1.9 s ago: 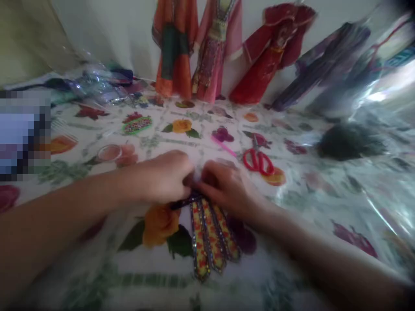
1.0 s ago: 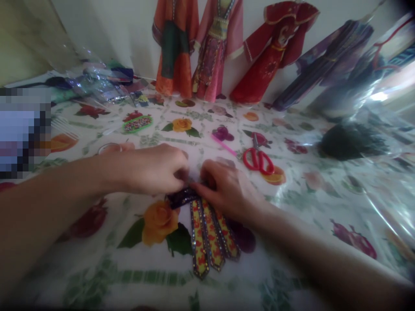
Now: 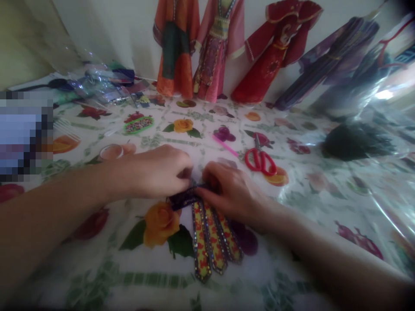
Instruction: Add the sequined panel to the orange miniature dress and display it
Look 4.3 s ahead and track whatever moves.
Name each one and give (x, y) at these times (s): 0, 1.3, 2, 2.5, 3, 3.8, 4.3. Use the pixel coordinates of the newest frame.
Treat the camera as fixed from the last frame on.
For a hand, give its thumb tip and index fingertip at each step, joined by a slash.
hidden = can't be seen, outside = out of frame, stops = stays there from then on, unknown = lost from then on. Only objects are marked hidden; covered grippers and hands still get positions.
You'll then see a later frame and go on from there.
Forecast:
sequined panel with purple band and yellow floral strips: (209, 229) (208, 226) (211, 221) stops
left hand: (185, 183)/(179, 186) (193, 191)/(177, 184) (194, 190)/(175, 183) (195, 190)/(173, 183) (194, 190)/(173, 182) (194, 191)/(172, 181) (193, 191)/(170, 180)
right hand: (200, 189)/(211, 187) (206, 181)/(208, 185) (217, 169)/(222, 172) (215, 174)/(224, 174) (216, 174)/(228, 174) (221, 175)/(236, 173) (205, 181)/(225, 175)

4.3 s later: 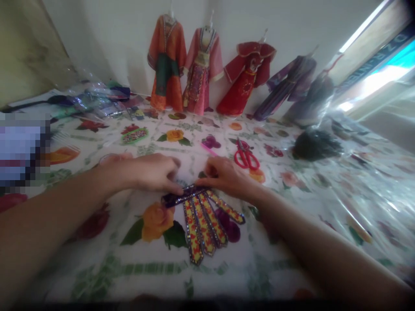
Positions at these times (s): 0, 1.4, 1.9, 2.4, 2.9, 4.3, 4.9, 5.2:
left hand: (185, 191)/(165, 183) (199, 184)/(180, 184) (188, 189)/(170, 183) (183, 189)/(167, 183) (180, 191)/(161, 182) (193, 186)/(176, 183) (196, 182)/(178, 183) (195, 183)/(178, 183)
right hand: (195, 183)/(212, 177) (200, 183)/(213, 178) (206, 181)/(213, 178) (211, 178)/(216, 177) (208, 178)/(217, 176) (194, 179)/(213, 175) (198, 179)/(213, 175) (199, 177)/(214, 175)

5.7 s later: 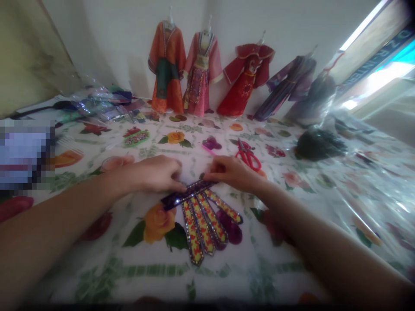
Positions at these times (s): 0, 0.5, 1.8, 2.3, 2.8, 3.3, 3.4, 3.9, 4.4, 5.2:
sequined panel with purple band and yellow floral strips: (199, 216) (200, 214) (197, 201) (200, 197) (202, 198) (203, 196) (203, 197) (203, 198) (205, 211) (214, 197)
left hand: (187, 189)/(170, 184) (178, 194)/(162, 185) (195, 173)/(189, 175) (193, 170)/(187, 173) (194, 172)/(188, 174) (194, 171)/(188, 172) (193, 171)/(188, 172) (196, 171)/(189, 173) (202, 180)/(193, 179) (194, 177)/(185, 175)
right hand: (204, 177)/(216, 176) (207, 176)/(218, 175) (207, 190)/(210, 185) (207, 179)/(208, 183) (206, 176)/(211, 185) (209, 169)/(211, 180) (206, 173)/(210, 183) (211, 163)/(209, 179) (213, 165)/(214, 171) (220, 158)/(223, 158)

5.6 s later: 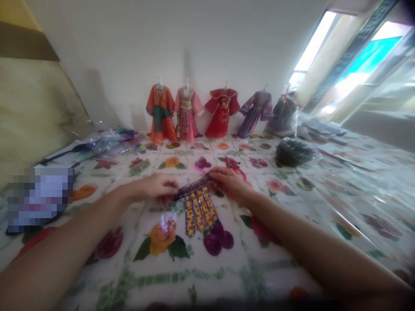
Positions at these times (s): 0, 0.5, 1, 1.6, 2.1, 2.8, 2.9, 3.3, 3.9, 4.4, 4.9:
sequined panel with purple band and yellow floral strips: (198, 206) (196, 205) (192, 214) stops
white tape roll: hidden hidden hidden hidden hidden (129, 188) (131, 190) (137, 190) (149, 185) (166, 178) (162, 177)
left hand: (182, 194)/(177, 194) (175, 194)/(175, 191) (171, 177)/(168, 176) (34, 175)/(33, 183) outside (135, 209)/(136, 210) (135, 209)/(137, 211) (141, 210)/(136, 214) (122, 165)/(138, 177) (152, 170)/(154, 187) (154, 171)/(159, 174)
right hand: (208, 174)/(210, 175) (209, 178)/(211, 179) (214, 177)/(210, 172) (209, 183)/(206, 181) (210, 176)/(208, 175) (155, 195)/(151, 192) (151, 190)/(146, 191) (145, 192)/(147, 193) (175, 179)/(169, 182) (178, 169)/(182, 176) (176, 164)/(174, 168)

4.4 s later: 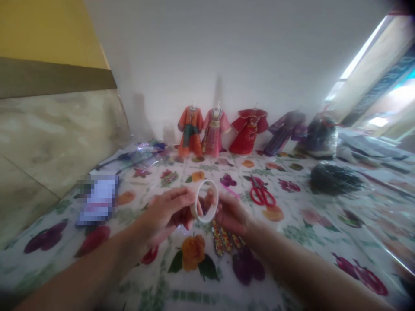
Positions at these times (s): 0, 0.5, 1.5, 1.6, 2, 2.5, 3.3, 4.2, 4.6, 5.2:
white tape roll: (205, 201) (198, 197) (196, 207) (197, 209) (202, 212) (199, 206) (207, 210) (211, 206) (208, 214) (211, 210)
left hand: (197, 195)/(198, 210) (193, 192)/(194, 193) (197, 193)/(192, 208) (197, 191)/(196, 202) (203, 198)/(209, 197) (198, 187)/(197, 197) (204, 191)/(195, 207) (196, 189)/(199, 211) (199, 194)/(193, 214) (201, 203)/(208, 203)
right hand: (213, 192)/(216, 198) (212, 186)/(208, 189) (213, 200)/(210, 210) (211, 202)/(208, 210) (209, 201)/(203, 205) (216, 192)/(210, 202) (220, 191)/(216, 200) (229, 187)/(226, 202) (220, 195)/(220, 207) (224, 191)/(222, 202)

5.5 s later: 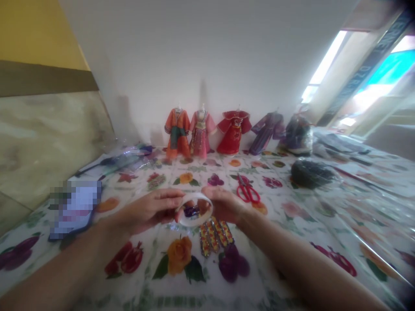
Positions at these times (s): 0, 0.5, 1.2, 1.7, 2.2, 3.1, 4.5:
white tape roll: (194, 209) (192, 206) (194, 194) (192, 203) (186, 189) (184, 200) (184, 210)
left hand: (185, 201)/(190, 203) (191, 198)/(194, 197) (182, 180)/(185, 193) (187, 182)/(188, 191) (174, 176)/(180, 181) (185, 188)/(182, 191) (189, 205)/(183, 215)
right hand: (207, 193)/(207, 200) (204, 190)/(199, 199) (212, 184)/(205, 194) (205, 187)/(201, 195) (202, 191)/(200, 195) (198, 192)/(196, 199) (191, 214)/(193, 222)

